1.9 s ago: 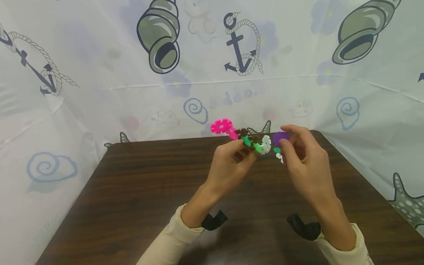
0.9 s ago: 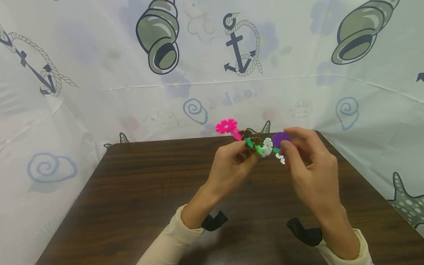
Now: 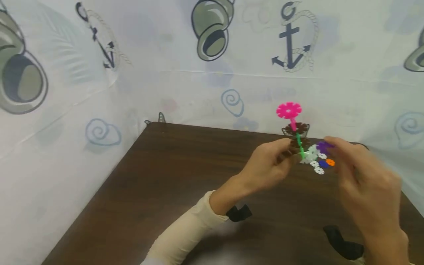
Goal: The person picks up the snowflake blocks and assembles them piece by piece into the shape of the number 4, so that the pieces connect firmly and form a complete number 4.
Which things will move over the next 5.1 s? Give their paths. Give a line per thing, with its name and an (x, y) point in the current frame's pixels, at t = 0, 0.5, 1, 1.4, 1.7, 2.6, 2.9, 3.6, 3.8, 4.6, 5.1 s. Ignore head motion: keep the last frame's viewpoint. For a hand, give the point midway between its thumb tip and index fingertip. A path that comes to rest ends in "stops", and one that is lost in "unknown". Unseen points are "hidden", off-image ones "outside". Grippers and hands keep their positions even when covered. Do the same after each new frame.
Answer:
multicolored snowflake block assembly: hidden (301, 134) (298, 137) (307, 136) (302, 131) (293, 131) (290, 132) stops
purple snowflake block: hidden (322, 147) (320, 146) (322, 148) (325, 142) (321, 139) stops

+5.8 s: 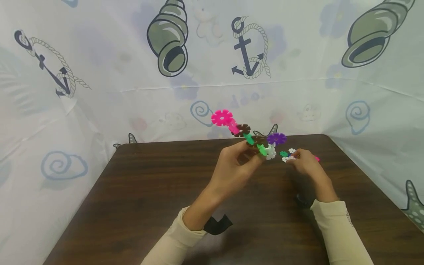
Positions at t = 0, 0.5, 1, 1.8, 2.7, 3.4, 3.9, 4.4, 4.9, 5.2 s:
multicolored snowflake block assembly: (249, 138) (247, 138) (247, 136) (256, 140) (266, 146) (264, 142) (267, 143) (269, 144) (262, 147) (261, 148)
purple snowflake block: (276, 139) (275, 138) (274, 137) (280, 143) (282, 148) (279, 145) (283, 147) (283, 148) (280, 148) (279, 148)
white snowflake block: (293, 156) (290, 137) (290, 130) (297, 131) (292, 140) (287, 139) (292, 140) (289, 141) stops
left hand: (259, 153) (259, 153) (258, 154) (260, 157) (258, 159) (258, 158) (260, 159) (259, 158) (260, 153) (267, 158)
right hand: (284, 159) (281, 137) (285, 127) (296, 129) (290, 135) (286, 133) (288, 135) (287, 136) stops

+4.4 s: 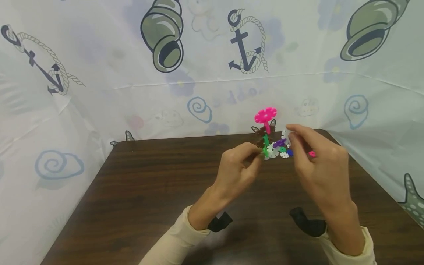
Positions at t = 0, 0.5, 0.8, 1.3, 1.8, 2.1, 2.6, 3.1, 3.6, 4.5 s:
multicolored snowflake block assembly: (266, 139) (259, 143) (258, 144) (252, 140) (249, 144) (246, 142) (244, 137) (244, 138) (247, 139) (249, 141)
purple snowflake block: (280, 144) (278, 143) (276, 144) (269, 144) (265, 143) (263, 142) (259, 141) (260, 142) (263, 144) (265, 146)
white snowflake block: (286, 136) (286, 135) (284, 136) (277, 137) (273, 137) (270, 137) (267, 134) (268, 134) (271, 137) (274, 139)
left hand: (257, 154) (257, 148) (265, 153) (259, 148) (255, 145) (253, 145) (250, 144) (251, 146) (253, 147) (255, 149)
right hand: (284, 131) (284, 130) (281, 131) (273, 133) (266, 134) (267, 131) (290, 130) (290, 154) (288, 160) (283, 156)

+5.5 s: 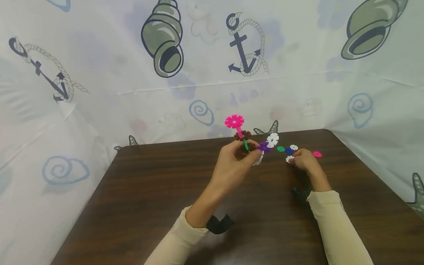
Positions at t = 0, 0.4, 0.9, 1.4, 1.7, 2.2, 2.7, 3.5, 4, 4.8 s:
multicolored snowflake block assembly: (248, 143) (245, 144) (243, 145) (241, 140) (242, 142) (243, 140) (243, 141) (241, 140) stops
purple snowflake block: (265, 147) (263, 146) (261, 145) (259, 144) stops
white snowflake block: (272, 140) (269, 139) (267, 139) (264, 136) (264, 138) (264, 139) (264, 140) (261, 140) (263, 141) (261, 137)
white snowflake block: (290, 159) (285, 144) (280, 134) (279, 131) (281, 127) (279, 126) (274, 129) (267, 131) (267, 132) (268, 128)
left hand: (255, 151) (255, 150) (253, 148) (251, 147) (251, 147) (250, 148) (250, 148) (248, 145) stops
right hand: (286, 158) (279, 143) (272, 132) (273, 127) (276, 124) (274, 124) (270, 127) (265, 128) (264, 128) (285, 122)

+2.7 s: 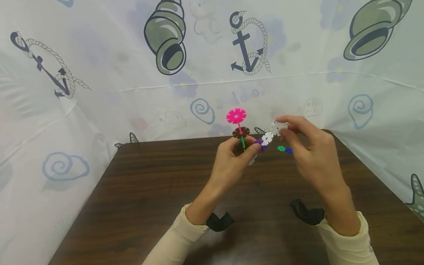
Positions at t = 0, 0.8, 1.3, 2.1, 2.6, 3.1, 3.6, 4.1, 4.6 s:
right hand: (273, 126) (269, 127) (268, 126) (287, 121) (290, 142) (294, 151) (308, 158) (310, 162) (308, 157)

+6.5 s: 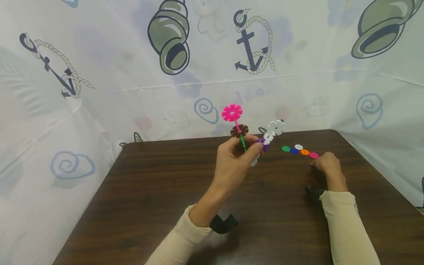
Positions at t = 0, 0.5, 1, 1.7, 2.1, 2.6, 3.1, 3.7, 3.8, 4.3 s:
white snowflake block: (268, 137) (268, 136) (267, 137) (262, 140) (265, 142) (265, 145) (266, 146) (263, 145) (261, 145) (259, 142)
white snowflake block: (276, 127) (275, 127) (274, 127) (267, 129) (269, 132) (271, 134) (271, 136) (269, 136) (267, 136) (262, 133)
brown snowflake block: hidden (307, 151) (302, 129) (299, 123) (291, 124) (289, 123) (283, 127) (278, 129) (276, 129) (271, 127)
right hand: (313, 163) (305, 150) (291, 127) (289, 118) (285, 121) (282, 121) (278, 124) (272, 126) (271, 126) (266, 124)

